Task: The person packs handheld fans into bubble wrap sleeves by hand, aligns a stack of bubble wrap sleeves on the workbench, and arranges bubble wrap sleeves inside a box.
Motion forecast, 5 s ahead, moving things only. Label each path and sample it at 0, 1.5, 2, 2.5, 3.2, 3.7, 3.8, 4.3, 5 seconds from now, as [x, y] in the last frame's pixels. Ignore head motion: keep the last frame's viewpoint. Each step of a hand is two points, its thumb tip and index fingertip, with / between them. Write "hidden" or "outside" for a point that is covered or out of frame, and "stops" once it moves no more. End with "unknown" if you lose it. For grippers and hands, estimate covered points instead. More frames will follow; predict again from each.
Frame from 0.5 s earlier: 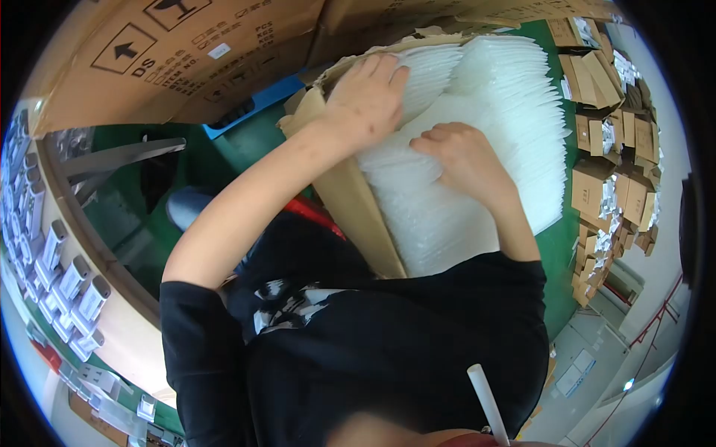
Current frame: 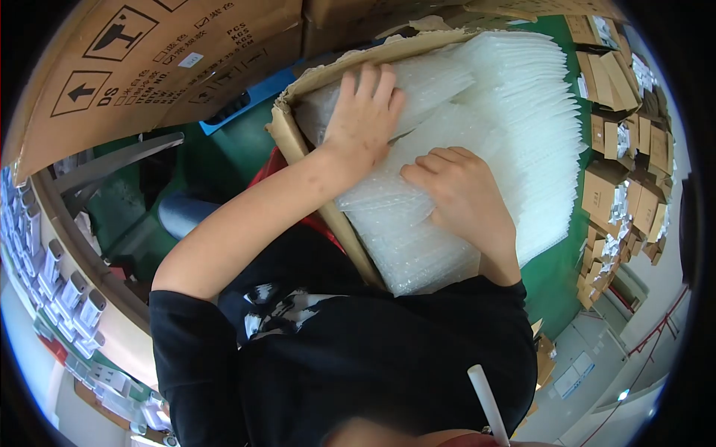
bunch of clear bubble wrap sleeves: [397, 89] [385, 111] [377, 117] [372, 126] [396, 143] [395, 104] [395, 102] [395, 96] [411, 89]
left hand: [378, 139]/[406, 77] [410, 136]/[482, 99] [376, 162]/[422, 99] [378, 177]/[429, 124] [363, 157]/[418, 100] [367, 147]/[406, 84] [377, 158]/[394, 74] [366, 126]/[408, 60] [372, 100]/outside
right hand: [434, 187]/[426, 185] [420, 196]/[401, 165] [430, 177]/[405, 139] [369, 120]/[344, 90] [373, 79]/[374, 95] [377, 80]/[376, 90] [381, 87]/[380, 94] [388, 138]/[386, 117] [379, 145]/[376, 122]

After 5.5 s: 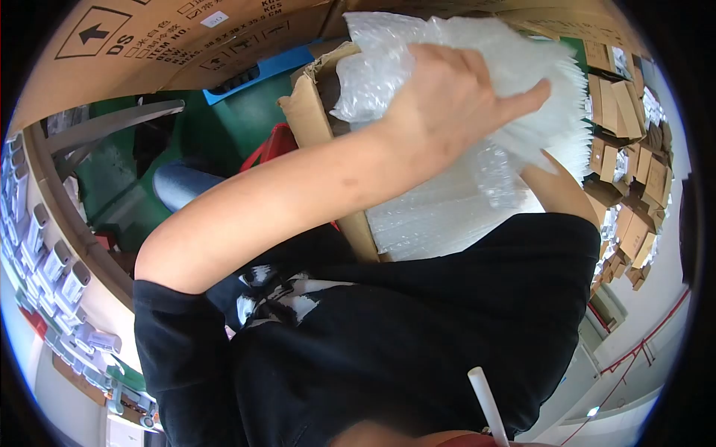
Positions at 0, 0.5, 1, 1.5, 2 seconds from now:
bunch of clear bubble wrap sleeves: [453, 89] [422, 93] [420, 80] stops
left hand: [457, 97]/[537, 80] [406, 110]/[451, 67] [399, 91]/[436, 49] [399, 102]/[451, 68] [401, 92]/[447, 50]
right hand: [411, 141]/[409, 116] [396, 152]/[390, 125] [402, 112]/[404, 109] [423, 102]/[423, 109] [420, 134]/[420, 108]

